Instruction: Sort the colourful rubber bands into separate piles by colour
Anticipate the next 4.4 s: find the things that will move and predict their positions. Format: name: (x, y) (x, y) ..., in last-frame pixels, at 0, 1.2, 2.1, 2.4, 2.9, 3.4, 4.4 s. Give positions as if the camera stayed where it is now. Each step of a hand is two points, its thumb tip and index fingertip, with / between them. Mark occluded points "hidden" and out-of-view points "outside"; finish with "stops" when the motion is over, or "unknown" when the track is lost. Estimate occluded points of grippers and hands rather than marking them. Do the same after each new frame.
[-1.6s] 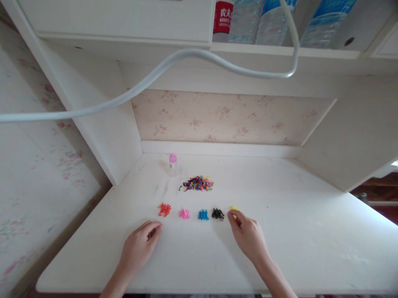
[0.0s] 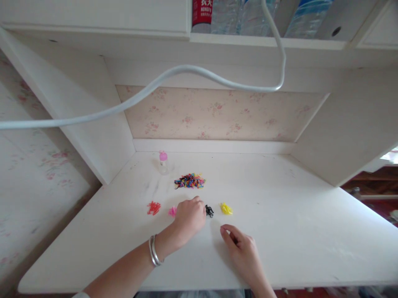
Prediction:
left hand: (203, 207)/(202, 213) (150, 226)/(153, 226) stops
right hand: (223, 229)/(220, 233) (212, 226)/(204, 209) (207, 218)/(201, 208) (183, 197)/(186, 198) (176, 187)/(179, 190) (177, 185)/(179, 188) (193, 186)/(194, 187)

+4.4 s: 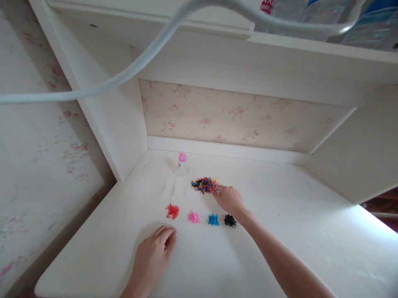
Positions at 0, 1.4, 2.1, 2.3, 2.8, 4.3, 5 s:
left hand: (173, 234)/(177, 235) (175, 233)/(176, 236) (194, 213)/(194, 218) (199, 201)/(200, 203) (205, 196)/(202, 199) (176, 230)/(177, 233) (172, 233)/(174, 236)
right hand: (215, 191)/(214, 192) (240, 220)/(236, 225) (256, 238)/(250, 241) (257, 238)/(250, 240) (258, 238)/(251, 241) (248, 230)/(245, 234) (223, 190)/(221, 190)

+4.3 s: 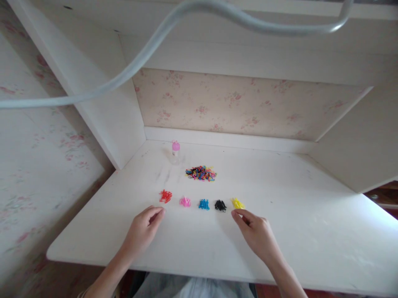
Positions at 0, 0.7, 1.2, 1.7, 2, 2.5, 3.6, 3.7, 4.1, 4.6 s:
pink rubber band: hidden hidden (214, 177) (215, 176) (216, 181) (198, 194) hidden hidden hidden hidden
left hand: (163, 212)/(166, 214) (160, 214)/(164, 217) (161, 215)/(165, 217) (162, 215)/(166, 217) (161, 214)/(166, 216) (162, 214)/(166, 216) (176, 210)/(178, 215) (190, 205)/(191, 208) (216, 184)/(210, 187) (214, 186)/(213, 187)
right hand: (234, 213)/(232, 217) (216, 178)/(215, 178) (212, 178)/(213, 179) (218, 176)/(217, 179) (217, 180)/(217, 185) (199, 193)/(200, 198) (218, 225)/(216, 230) (223, 229)/(220, 232) (226, 230)/(221, 233) (226, 232)/(221, 234)

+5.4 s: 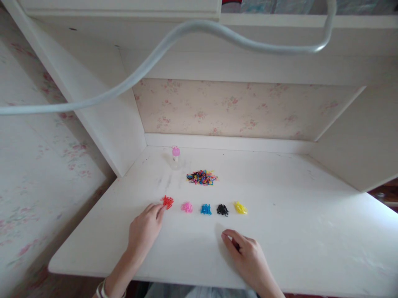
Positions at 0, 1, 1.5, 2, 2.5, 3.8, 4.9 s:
pink rubber band: hidden hidden hidden (208, 183) (190, 204) hidden hidden
left hand: (162, 210)/(164, 208) (161, 217)/(163, 217) (160, 217)/(162, 217) (161, 217)/(163, 217) (161, 217)/(164, 218) (200, 192)/(197, 194) (244, 200)/(243, 204)
right hand: (225, 236)/(222, 239) (207, 191)/(207, 193) (201, 183)/(203, 187) (208, 181)/(209, 186) (195, 204)/(196, 211) (249, 233)/(246, 232) (249, 234)/(243, 236)

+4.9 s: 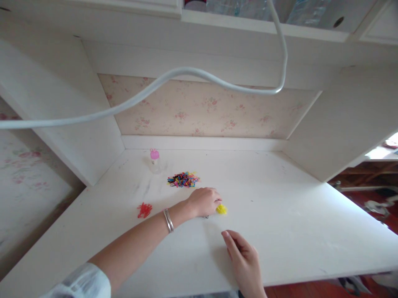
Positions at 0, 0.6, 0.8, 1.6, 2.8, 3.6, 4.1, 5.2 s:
yellow rubber band: (180, 192) (180, 192) (180, 192) (180, 192) (180, 192) (226, 210) (223, 205) hidden
left hand: (221, 201)/(221, 205) (141, 223)/(145, 220) (125, 232)/(129, 228) (128, 234)/(133, 230) (133, 236)/(135, 231) stops
right hand: (224, 235)/(220, 237) (216, 233)/(213, 238) (205, 215)/(204, 222) (196, 187)/(197, 191) (231, 219)/(227, 219) (229, 208)/(227, 212) (226, 203)/(225, 208) (195, 189)/(197, 193)

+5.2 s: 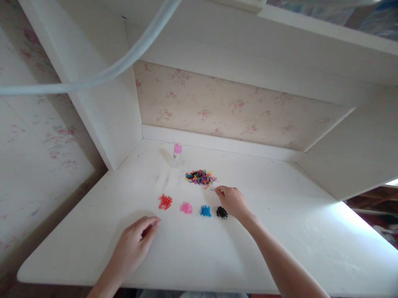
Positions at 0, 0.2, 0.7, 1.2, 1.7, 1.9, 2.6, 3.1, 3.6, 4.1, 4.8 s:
blue rubber band: (213, 190) (213, 194) (207, 213) hidden hidden hidden hidden hidden hidden hidden hidden
red rubber band: (206, 187) (206, 187) (206, 187) (206, 187) (206, 187) (206, 187) (206, 187) (206, 187) (206, 187) (206, 187) (178, 202)
left hand: (158, 226)/(161, 221) (158, 226)/(162, 221) (159, 226)/(161, 221) (202, 209)/(201, 211) (220, 187)/(213, 187) (217, 185)/(214, 187) (193, 202)/(192, 207) (187, 203)/(184, 212) (178, 230)/(178, 234) (172, 229)/(174, 233) (173, 229)/(174, 235)
right hand: (218, 189)/(216, 193) (218, 193)/(217, 197) (211, 212)/(211, 218) (235, 232)/(230, 236) (240, 234)/(232, 238) (241, 234)/(233, 238) (238, 234)/(231, 238) (238, 234)/(230, 237) (232, 229)/(227, 235) (208, 191)/(208, 192) (183, 203)/(185, 210)

